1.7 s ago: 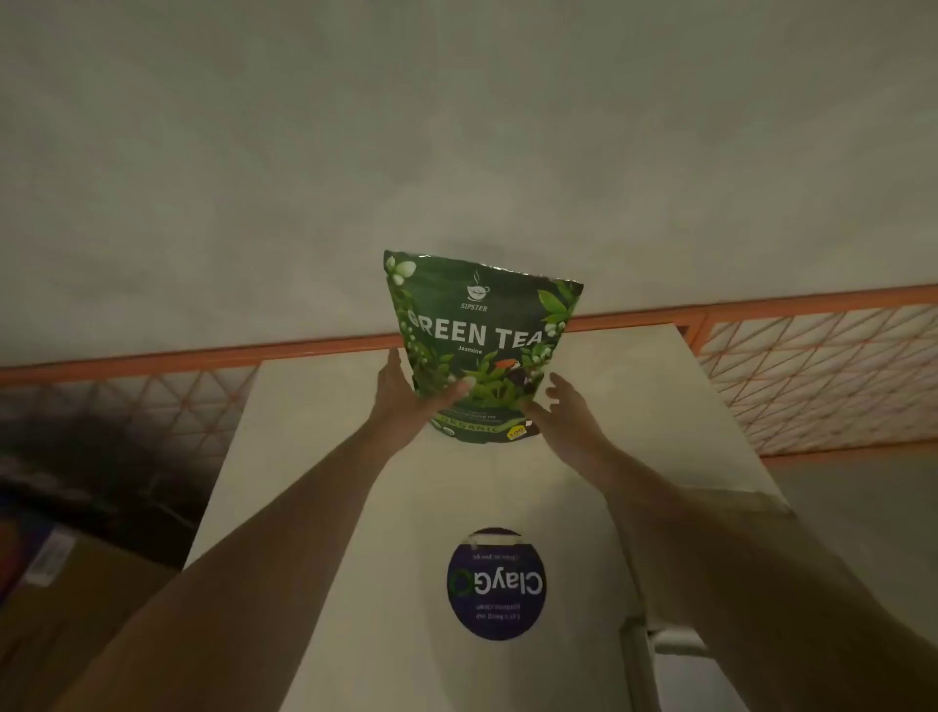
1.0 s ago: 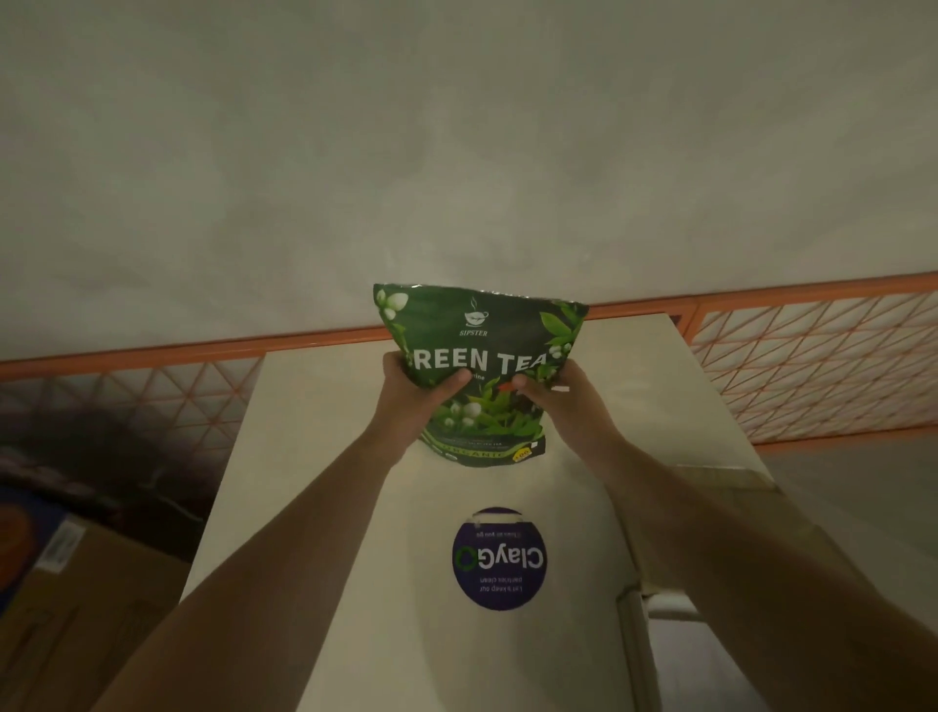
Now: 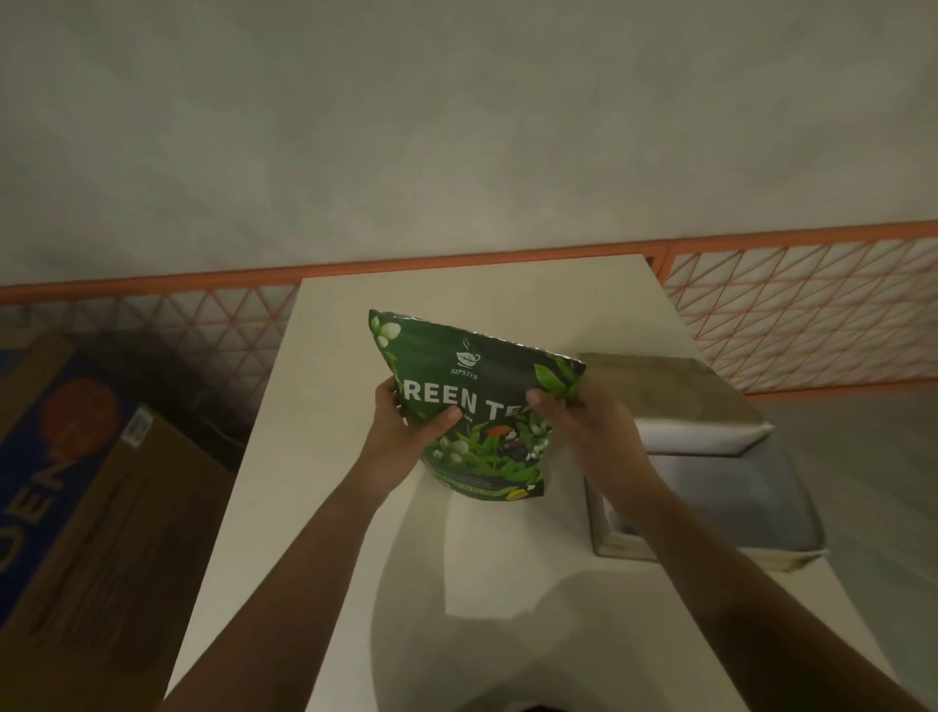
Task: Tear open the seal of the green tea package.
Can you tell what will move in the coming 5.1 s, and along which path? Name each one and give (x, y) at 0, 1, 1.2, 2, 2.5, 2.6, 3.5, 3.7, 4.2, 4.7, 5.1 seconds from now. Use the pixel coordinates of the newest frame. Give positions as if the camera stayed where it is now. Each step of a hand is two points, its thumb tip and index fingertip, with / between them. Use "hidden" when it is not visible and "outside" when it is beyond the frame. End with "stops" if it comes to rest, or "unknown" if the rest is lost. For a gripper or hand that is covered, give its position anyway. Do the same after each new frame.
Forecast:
green tea pouch: (476, 407) (471, 427) (471, 427) (471, 420) (470, 417) (471, 412) (474, 415) (477, 417) (478, 419) (484, 422) (486, 430)
left hand: (461, 412)/(414, 377) (495, 408)/(493, 427) (493, 410)/(494, 430) (487, 411)/(502, 431) (487, 414)/(498, 438) (486, 411)/(494, 438) (481, 419)/(504, 440) (480, 392)/(498, 421) (491, 399)/(512, 413) (484, 383)/(509, 404) (482, 400)/(503, 412)
right hand: (534, 392)/(532, 393) (516, 419)/(503, 429) (516, 423)/(504, 434) (506, 420)/(493, 434) (499, 423)/(496, 420) (501, 432)/(495, 417) (511, 433)/(495, 441) (504, 437)/(492, 440) (513, 428)/(498, 426) (514, 420)/(501, 425) (516, 423)/(495, 418)

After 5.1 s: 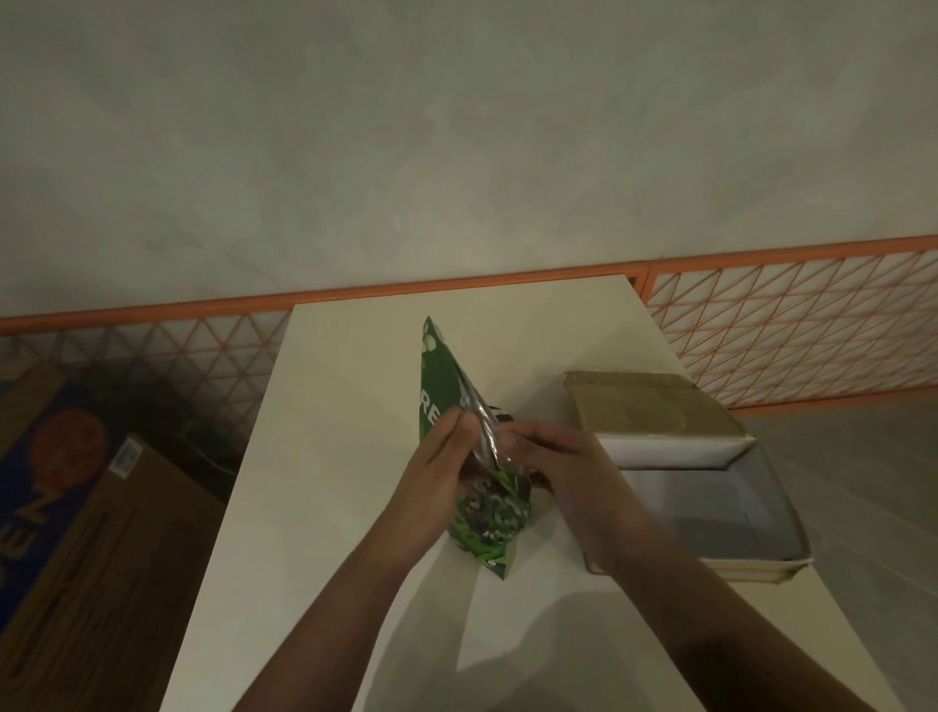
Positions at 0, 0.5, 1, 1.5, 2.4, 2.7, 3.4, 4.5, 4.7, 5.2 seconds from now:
green tea pouch: (475, 448) (479, 455) (484, 461) (486, 465) (482, 467) (484, 471) (484, 477) (478, 437) (477, 435) (481, 419)
left hand: (470, 418)/(490, 430) (462, 376)/(469, 408) (471, 395)/(476, 423) (464, 369)/(470, 400) (453, 345)/(456, 379) (455, 355)/(460, 386) (455, 382)/(444, 379) (439, 369)/(443, 349) (424, 346)/(426, 341) (436, 349)/(438, 333)
right hand: (503, 440)/(483, 436) (498, 436)/(483, 437) (495, 425)/(475, 421) (491, 415)/(478, 413) (490, 395)/(472, 397) (486, 372)/(474, 370) (496, 418)/(480, 374) (511, 416)/(521, 382) (526, 411)/(527, 375) (549, 409)/(549, 407)

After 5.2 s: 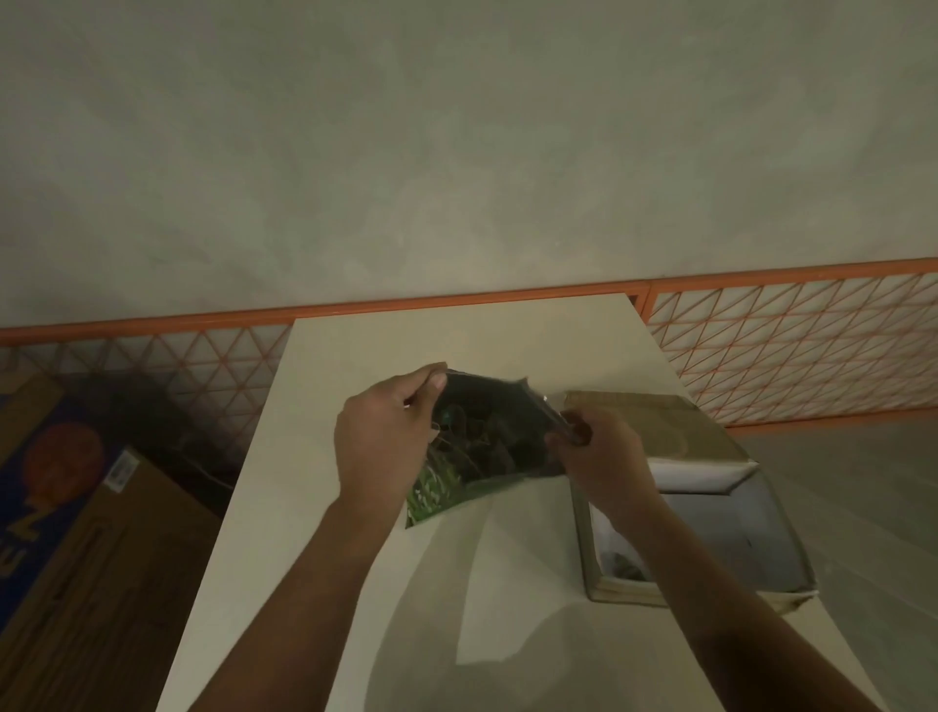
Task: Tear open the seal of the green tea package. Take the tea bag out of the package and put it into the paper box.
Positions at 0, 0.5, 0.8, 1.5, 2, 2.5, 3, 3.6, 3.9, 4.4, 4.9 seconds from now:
green tea pouch: (481, 445) (498, 436) (493, 430) (529, 432) (539, 442) (527, 432) (586, 429) (607, 451) (612, 462) (617, 467) (594, 468)
small bunch of tea bags: hidden hidden hidden hidden hidden (543, 423) (740, 343) (671, 509) (666, 540) stops
left hand: (436, 374)/(438, 358) (460, 440)/(453, 375) (411, 413)/(427, 348) (481, 390)/(476, 387) (497, 389)/(492, 383) (493, 372)/(484, 376) (536, 372)/(525, 374) (557, 399)/(545, 396) (563, 407)/(549, 404) (582, 420)/(574, 417) (546, 406)/(538, 408)
right hand: (549, 435)/(549, 433) (548, 408)/(560, 414) (573, 400)/(580, 405) (580, 415)/(597, 416) (478, 461)/(483, 441) (543, 405)/(547, 408) (721, 326)/(705, 327) (664, 497)/(654, 486) (671, 463)/(682, 458) (601, 502)/(587, 483) (692, 438)/(704, 442)

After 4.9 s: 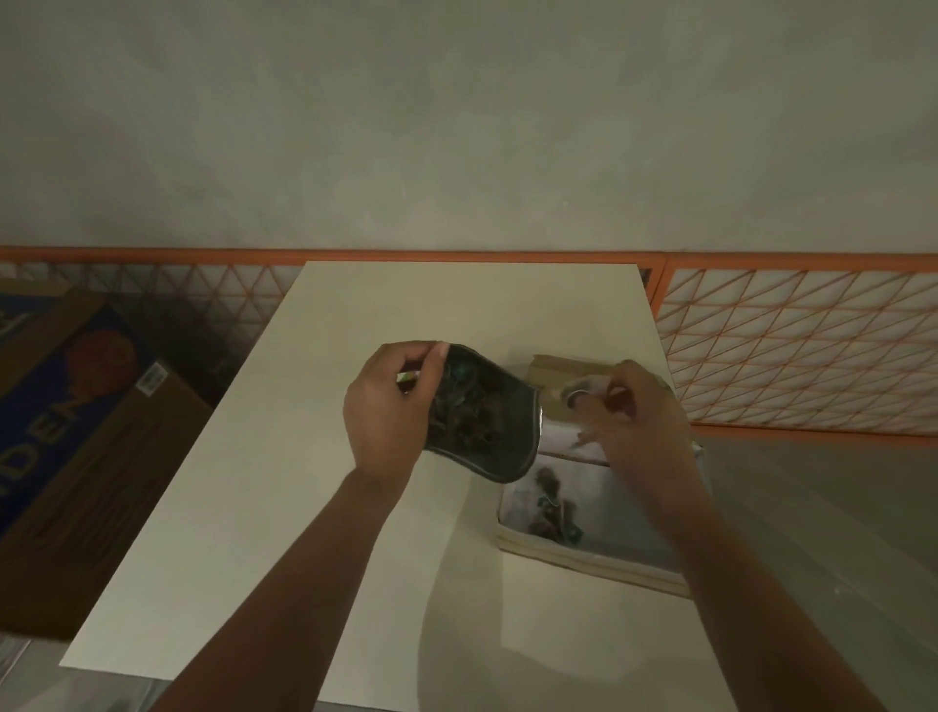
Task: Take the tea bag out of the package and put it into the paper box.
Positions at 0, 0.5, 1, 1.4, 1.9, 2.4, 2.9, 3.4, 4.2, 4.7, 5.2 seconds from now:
green tea pouch: (478, 413) (480, 435) (471, 453) (436, 470) (408, 515) (417, 477) (424, 461) (420, 472) (433, 432) (462, 416) (446, 403)
pyramid tea bag: (583, 396) (548, 489) hidden hidden hidden hidden hidden hidden hidden hidden hidden
pyramid tea bag: hidden hidden hidden hidden hidden hidden hidden hidden (493, 445) (561, 412) (528, 475)
left hand: (435, 346)/(434, 348) (436, 368)/(436, 367) (430, 395)/(432, 396) (371, 457)/(400, 458) (358, 460)/(428, 458) (396, 425)/(438, 414) (401, 421)/(446, 410) (392, 450)/(445, 453) (409, 429)/(454, 422) (444, 424)/(473, 414) (431, 411)/(464, 401)
right hand: (574, 395)/(583, 400) (534, 472)/(544, 457) (509, 413)/(495, 394) (458, 422)/(443, 400) (414, 492)/(397, 471) (414, 456)/(401, 426) (429, 440)/(415, 410) (440, 463)/(442, 432) (497, 447)/(509, 454) (563, 404)/(571, 390) (524, 442)/(533, 443)

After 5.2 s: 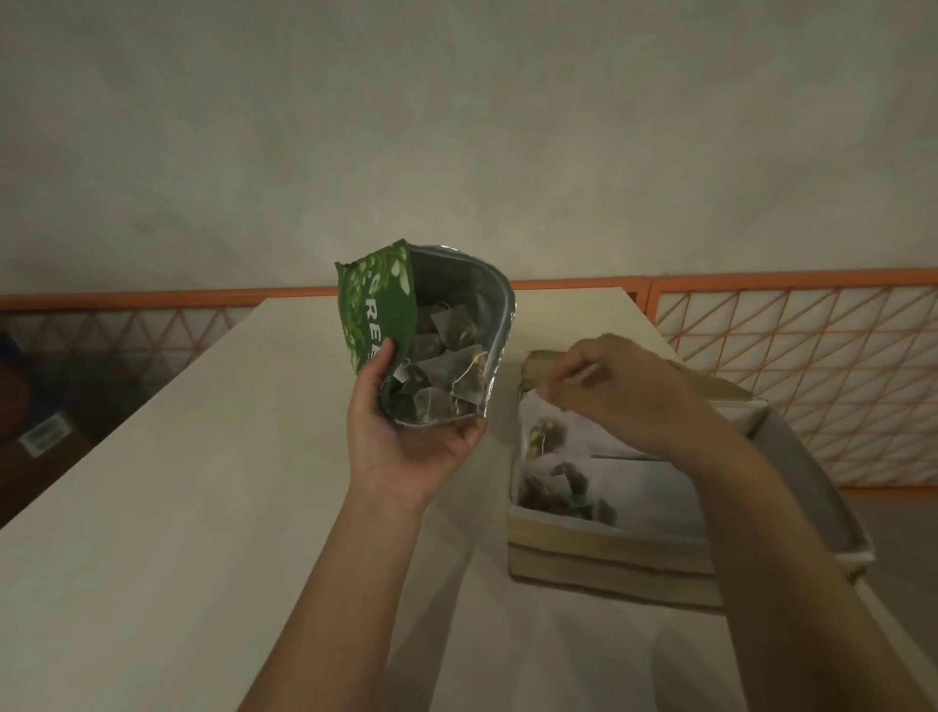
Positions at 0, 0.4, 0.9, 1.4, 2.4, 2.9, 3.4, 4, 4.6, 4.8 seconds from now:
green tea pouch: (425, 333) (459, 325) (476, 321) stops
pyramid tea bag: (459, 367) (482, 368) (619, 305) (612, 323) hidden hidden hidden hidden hidden hidden
pyramid tea bag: (434, 404) (459, 396) (477, 391) (479, 391) (481, 394) (579, 334) hidden hidden hidden hidden
left hand: (403, 341)/(449, 336) (430, 335)/(483, 333) (451, 334)/(500, 330) (452, 332)/(503, 326) (448, 333)/(501, 331) (451, 331)/(505, 329) (448, 331)/(508, 330) (448, 334)/(505, 332) (448, 333)/(506, 331) (451, 332)/(513, 331)
right hand: (537, 386)/(549, 386) (485, 384)/(483, 344) (612, 316)/(631, 317) (617, 327)/(628, 328) (497, 382)/(498, 360) (590, 315)/(582, 334) (523, 363)/(525, 347) (514, 351)/(516, 358) (523, 397)/(526, 406) (537, 377)/(539, 383)

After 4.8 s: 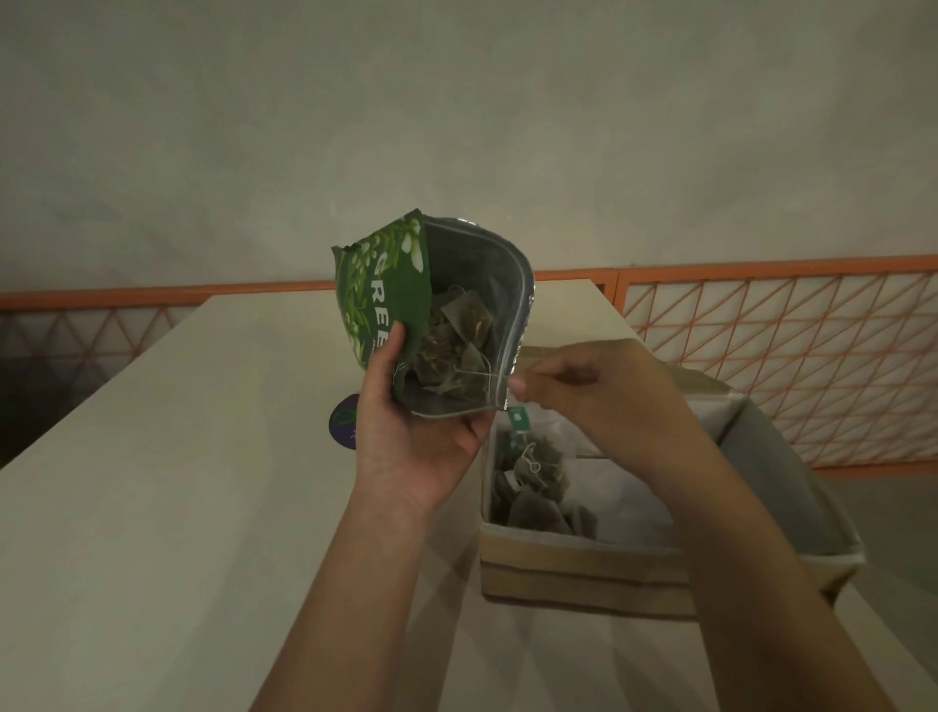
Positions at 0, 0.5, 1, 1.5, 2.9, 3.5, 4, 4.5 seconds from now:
pyramid tea bag: (451, 382) (556, 394) hidden hidden hidden hidden hidden hidden
pyramid tea bag: hidden (464, 373) (470, 375) (468, 375) (598, 359) (593, 482) (590, 492) hidden
left hand: (410, 326)/(480, 323) (409, 327)/(462, 322) (414, 328)/(467, 318) (415, 329)/(466, 322) (409, 329)/(466, 322) (410, 328)/(468, 319) (408, 324)/(467, 318) (389, 317)/(465, 317)
right hand: (508, 374)/(510, 381) (585, 284)/(576, 295) (549, 471)/(532, 443) (525, 471)/(529, 437) (590, 330)/(598, 326) (594, 451)/(588, 454) (544, 330)/(545, 319) (467, 331)/(471, 313)

